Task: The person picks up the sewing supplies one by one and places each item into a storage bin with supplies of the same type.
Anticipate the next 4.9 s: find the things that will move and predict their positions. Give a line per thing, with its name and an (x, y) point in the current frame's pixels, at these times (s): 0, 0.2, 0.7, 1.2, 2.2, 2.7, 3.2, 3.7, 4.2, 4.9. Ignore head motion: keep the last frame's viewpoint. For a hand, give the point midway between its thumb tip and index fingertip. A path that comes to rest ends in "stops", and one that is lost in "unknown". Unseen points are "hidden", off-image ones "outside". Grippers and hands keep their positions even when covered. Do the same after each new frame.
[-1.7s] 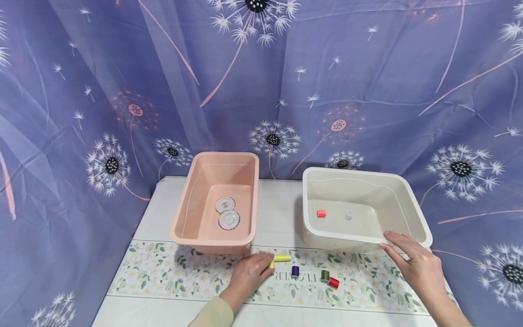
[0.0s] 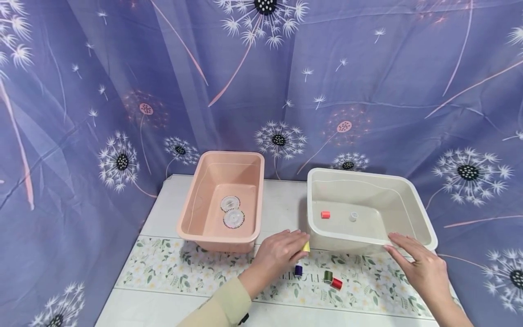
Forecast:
short yellow thread spool: (306, 246) (309, 242) (317, 230) (325, 219) (341, 204) (348, 201) (351, 199) (352, 198) (327, 226) (327, 226)
left hand: (313, 245) (315, 240) (322, 228) (327, 217) (341, 204) (349, 203) (352, 203) stops

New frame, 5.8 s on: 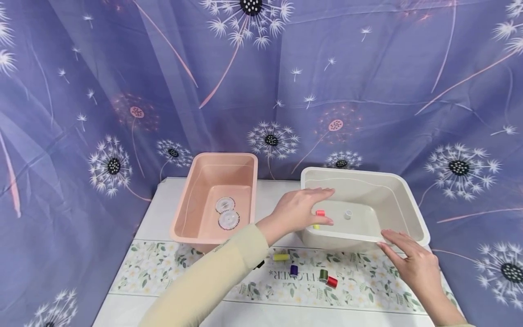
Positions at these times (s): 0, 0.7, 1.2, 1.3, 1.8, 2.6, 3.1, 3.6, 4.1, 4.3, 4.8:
left hand: (337, 207) (324, 212) (309, 217) (308, 219) (301, 231) (296, 251) (292, 254) (290, 256) (287, 257) stops

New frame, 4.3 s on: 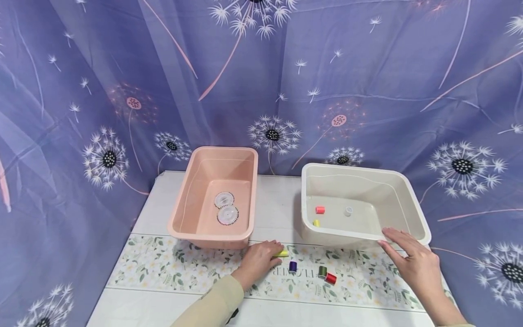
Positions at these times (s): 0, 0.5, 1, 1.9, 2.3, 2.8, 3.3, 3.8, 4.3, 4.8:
long yellow thread spool: (281, 253) (281, 254) (284, 255) (300, 256) (304, 254) (311, 250) (324, 228) (333, 212) (338, 201) (345, 195)
left hand: (286, 254) (284, 254) (286, 254) (301, 254) (304, 253) (310, 247) (319, 223) (331, 209) (334, 202) (343, 197)

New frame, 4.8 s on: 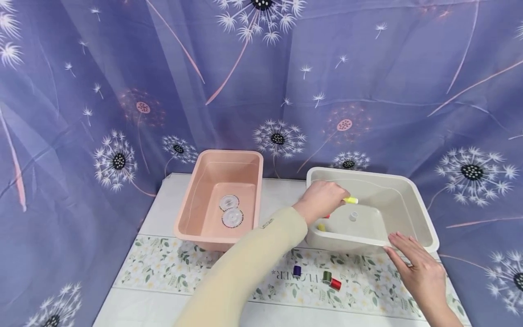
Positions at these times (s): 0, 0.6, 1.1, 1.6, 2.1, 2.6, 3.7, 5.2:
long yellow thread spool: (350, 200) (357, 203) (331, 225) stops
left hand: (348, 202) (359, 204) (366, 207) (361, 210) (348, 210) (333, 210) (308, 232) (305, 261)

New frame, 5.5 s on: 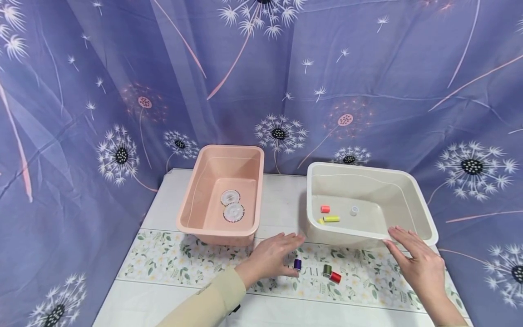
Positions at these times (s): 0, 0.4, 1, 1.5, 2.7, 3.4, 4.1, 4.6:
dark blue thread spool: (297, 264) (297, 264) (297, 264) (297, 264) (297, 257) (305, 250) (312, 237) (319, 227)
left hand: (304, 257) (304, 261) (303, 263) (304, 265) (304, 257) (311, 248) (319, 235) (325, 225)

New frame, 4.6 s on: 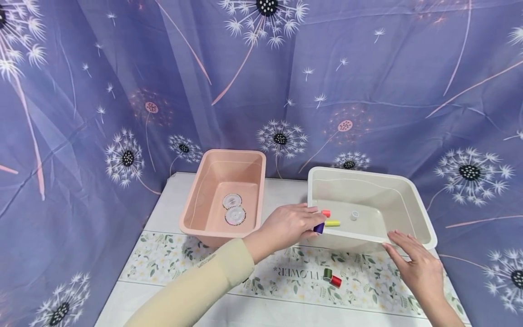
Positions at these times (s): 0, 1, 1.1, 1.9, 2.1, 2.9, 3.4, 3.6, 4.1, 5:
dark blue thread spool: (319, 227) (335, 207) (337, 205) (349, 199) (352, 199) (356, 200) (336, 219) stops
left hand: (325, 227) (341, 208) (342, 206) (351, 205) (354, 207) (354, 211) (355, 213) (357, 213) (361, 211) (347, 209)

